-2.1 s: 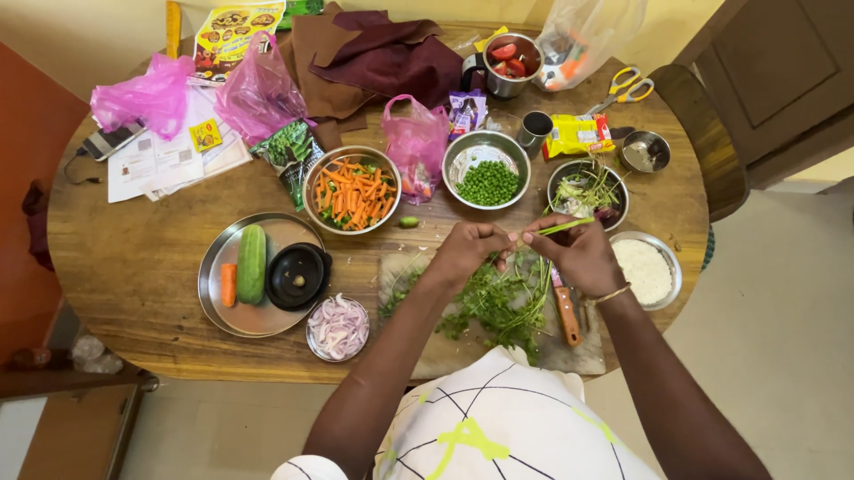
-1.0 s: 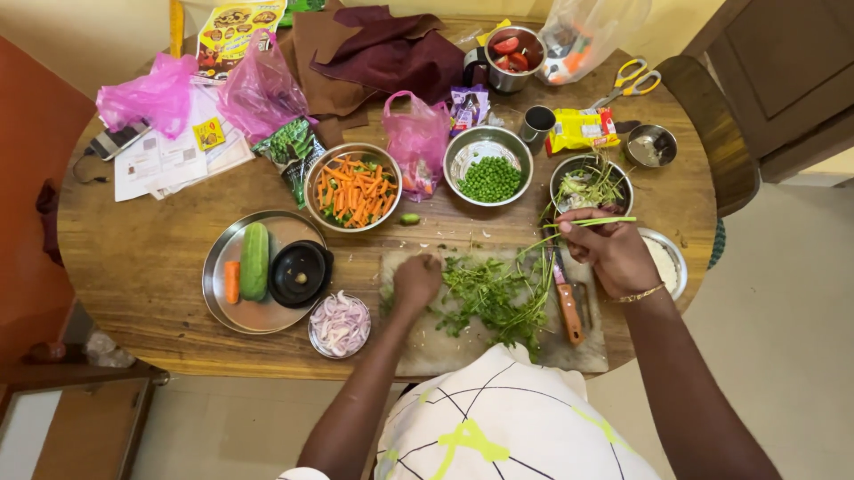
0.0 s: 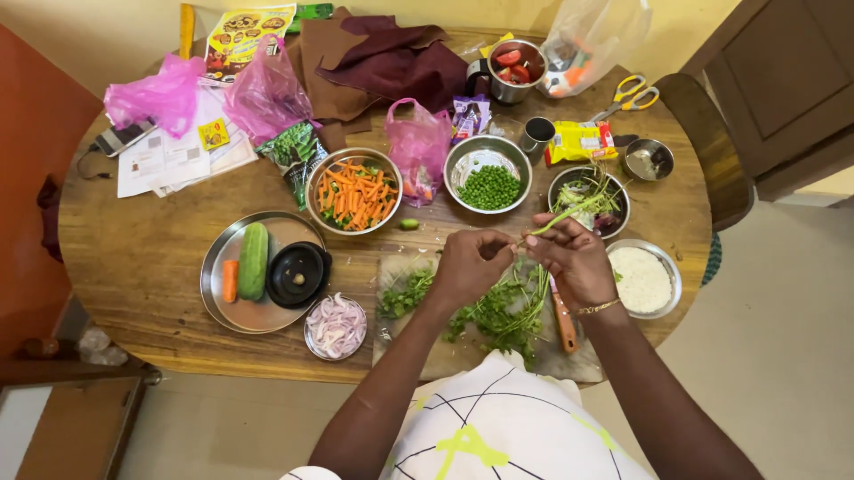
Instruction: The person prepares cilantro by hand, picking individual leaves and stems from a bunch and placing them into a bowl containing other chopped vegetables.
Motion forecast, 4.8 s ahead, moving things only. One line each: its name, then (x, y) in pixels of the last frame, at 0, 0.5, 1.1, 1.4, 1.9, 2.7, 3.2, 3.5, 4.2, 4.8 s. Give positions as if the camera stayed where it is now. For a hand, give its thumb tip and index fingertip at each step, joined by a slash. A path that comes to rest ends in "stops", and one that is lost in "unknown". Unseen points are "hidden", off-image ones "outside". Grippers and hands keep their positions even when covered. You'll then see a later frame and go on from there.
bunch of cilantro: (506, 309) (506, 309) (506, 309) (506, 309) (491, 303) (492, 297) (480, 310) (480, 310) (490, 312) (497, 304)
long cilantro stem: (550, 224) (547, 243) (588, 181) hidden hidden hidden hidden hidden hidden hidden
left hand: (513, 249)/(515, 241) (506, 238)/(512, 236) (435, 266)/(438, 256) (431, 275)/(434, 263) (473, 312)/(466, 308) (453, 304)/(453, 303) (454, 276)/(458, 271) (422, 280)/(420, 274) (435, 301)/(435, 294) (460, 277)/(457, 270)
right hand: (536, 241)/(538, 221) (525, 253)/(534, 227) (578, 208)/(590, 182) (575, 234)/(576, 220) (505, 300)/(503, 294) (520, 271)/(514, 265) (468, 284)/(461, 279) (491, 266)/(494, 246) (514, 316)/(511, 321) (489, 289)/(482, 264)

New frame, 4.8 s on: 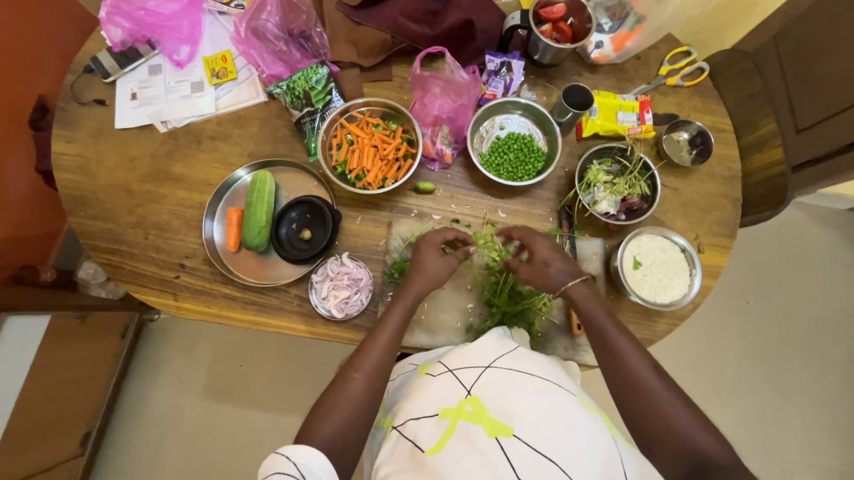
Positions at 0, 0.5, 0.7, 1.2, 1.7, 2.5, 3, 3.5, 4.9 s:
yellowish cilantro sprig: (490, 245) (488, 229) (497, 219) (587, 184) (602, 190) hidden hidden hidden hidden
small cilantro sprig: hidden hidden hidden (465, 242) (474, 231) (509, 218) (597, 174) hidden hidden
left hand: (472, 251)/(469, 243) (471, 246)/(469, 235) (472, 248)/(469, 236) (461, 256)/(458, 242) (468, 248)/(462, 223) (467, 243)/(465, 217) (486, 249)/(487, 241) (497, 290)/(493, 288) (459, 283)/(458, 272)
right hand: (501, 267)/(496, 239) (507, 240)/(502, 215) (523, 235)/(519, 211) (623, 206)/(622, 177) (599, 211)/(607, 202) (539, 215)/(540, 181) (621, 174)/(632, 149) (555, 223)/(555, 209) (560, 250)/(554, 246)

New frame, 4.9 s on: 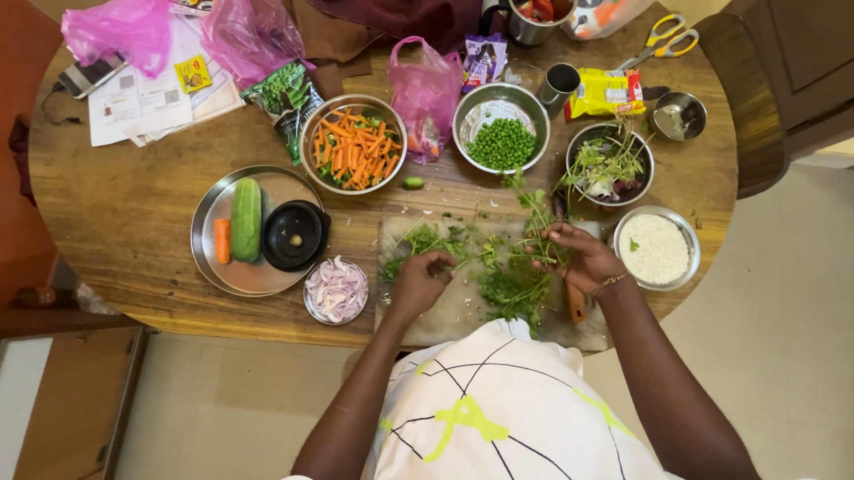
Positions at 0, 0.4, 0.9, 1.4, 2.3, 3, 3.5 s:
leafy cilantro sprig: (534, 224) (505, 246) (520, 257) (499, 247) (509, 242) (467, 214) (425, 220)
left hand: (457, 276)/(454, 265) (473, 263)/(475, 233) (506, 271)/(511, 243) (443, 226)/(452, 227) (514, 253)/(507, 223) (469, 231)/(453, 202) (424, 247)/(407, 213)
right hand: (557, 235)/(551, 231) (529, 234)/(513, 239) (532, 228)/(508, 243) (541, 238)/(524, 232) (539, 248)/(531, 225) (575, 189)/(519, 200) (443, 224)/(425, 220)

